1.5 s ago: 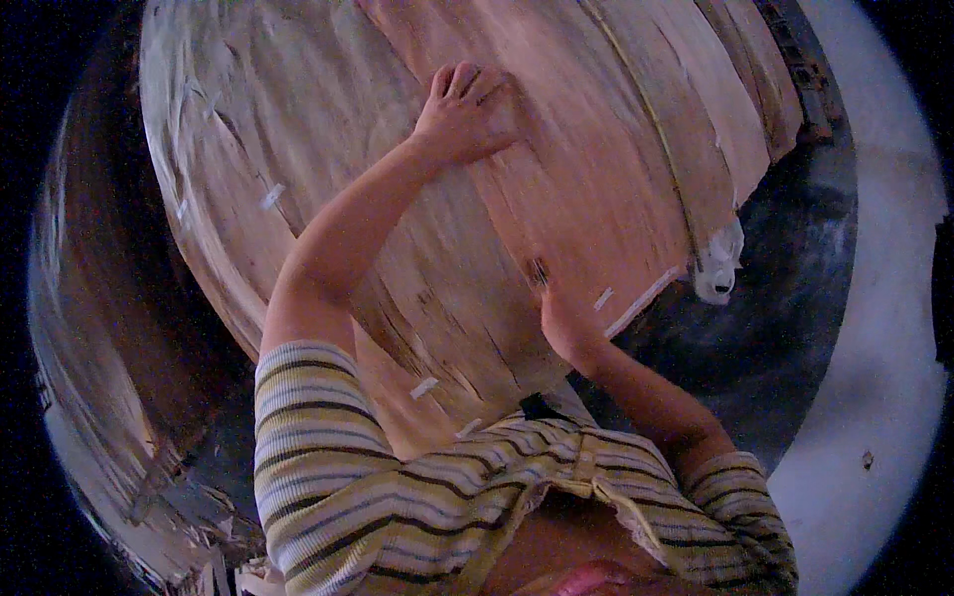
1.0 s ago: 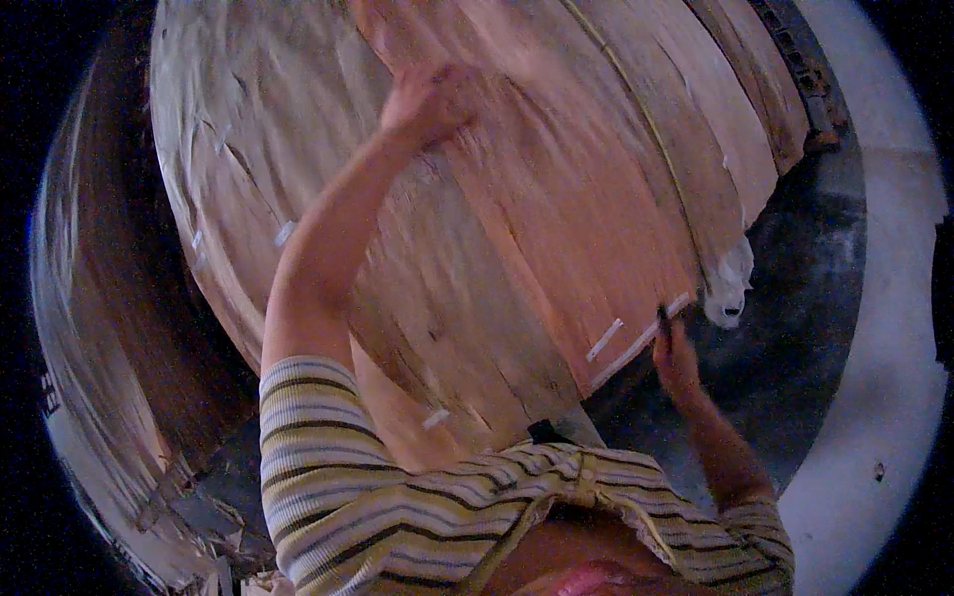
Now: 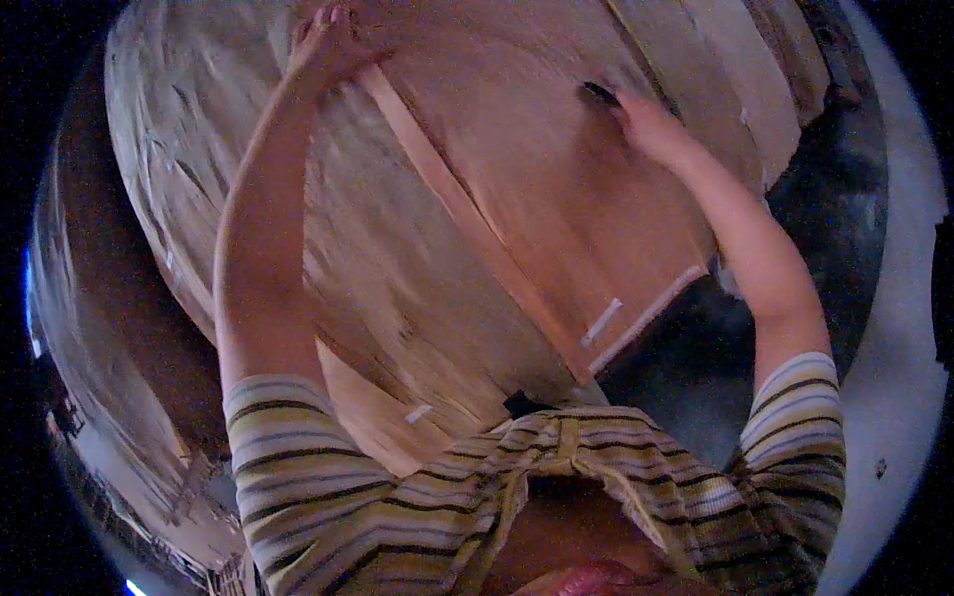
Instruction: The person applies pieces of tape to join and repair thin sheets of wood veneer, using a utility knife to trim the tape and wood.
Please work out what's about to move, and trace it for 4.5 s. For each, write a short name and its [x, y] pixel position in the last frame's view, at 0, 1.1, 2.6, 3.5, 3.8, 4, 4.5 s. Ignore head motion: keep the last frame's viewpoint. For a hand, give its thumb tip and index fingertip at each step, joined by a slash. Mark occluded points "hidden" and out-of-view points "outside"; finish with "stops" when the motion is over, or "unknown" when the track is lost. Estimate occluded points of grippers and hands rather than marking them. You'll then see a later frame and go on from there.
black utility knife: [601, 95] [654, 217] [554, 129] [582, 139] stops
long reddish veneer offcut: [391, 101] outside [209, 234] [679, 428] [658, 350] hidden hidden
left hand: [383, 33]/outside [555, 51]/[550, 17] [221, 317]/[207, 302] [767, 586]/[756, 592] [724, 294]/[714, 278] [696, 270]/[679, 256] [711, 238]/[704, 241]
right hand: [611, 106]/[606, 92] [651, 230]/[657, 217] [564, 141]/[581, 118] [674, 236]/[676, 229] [708, 206]/[711, 197] [701, 216]/[704, 207] [695, 259]/[688, 250]

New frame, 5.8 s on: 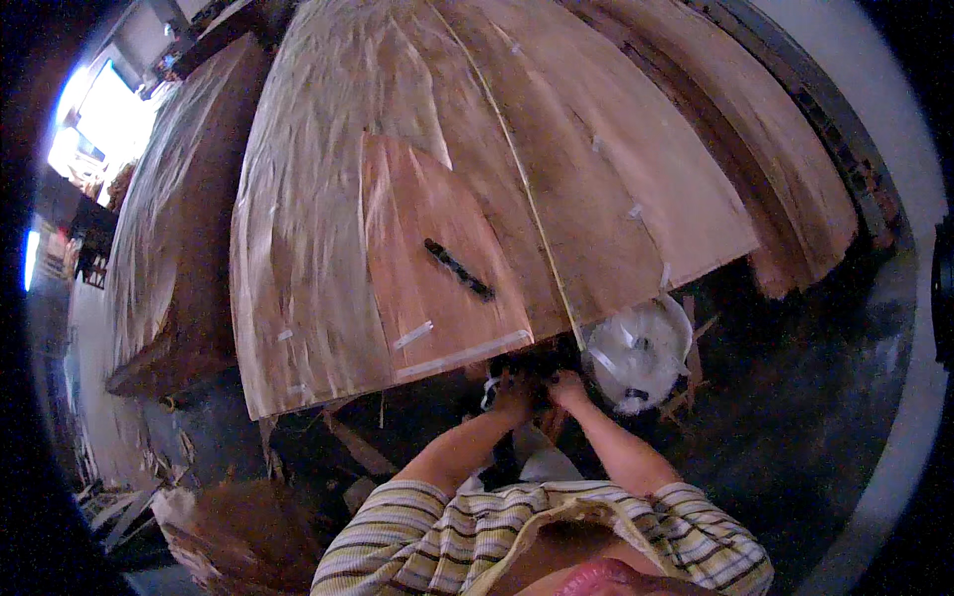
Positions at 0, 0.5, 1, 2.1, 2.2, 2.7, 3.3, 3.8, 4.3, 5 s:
white tape strip: [490, 392] [571, 408] [508, 393] [500, 384] [476, 368] [474, 353] [422, 206] [393, 132] [381, 144] [491, 171]
left hand: [540, 408]/[542, 379] [571, 386]/[586, 370] [491, 372]/[500, 366] [430, 417]/[416, 384] [470, 388]/[467, 365] [383, 348]/[384, 343] [387, 201]/[385, 199] [370, 154]/[364, 152] [375, 154]/[364, 144] [376, 154]/[378, 136]
right hand: [549, 381]/[556, 374] [594, 379]/[592, 369] [516, 363]/[515, 351] [540, 334]/[544, 322] [494, 373]/[484, 351] [542, 343]/[536, 342] [442, 200]/[439, 195] [399, 132]/[401, 134] [391, 146]/[406, 144] [404, 159]/[406, 160]

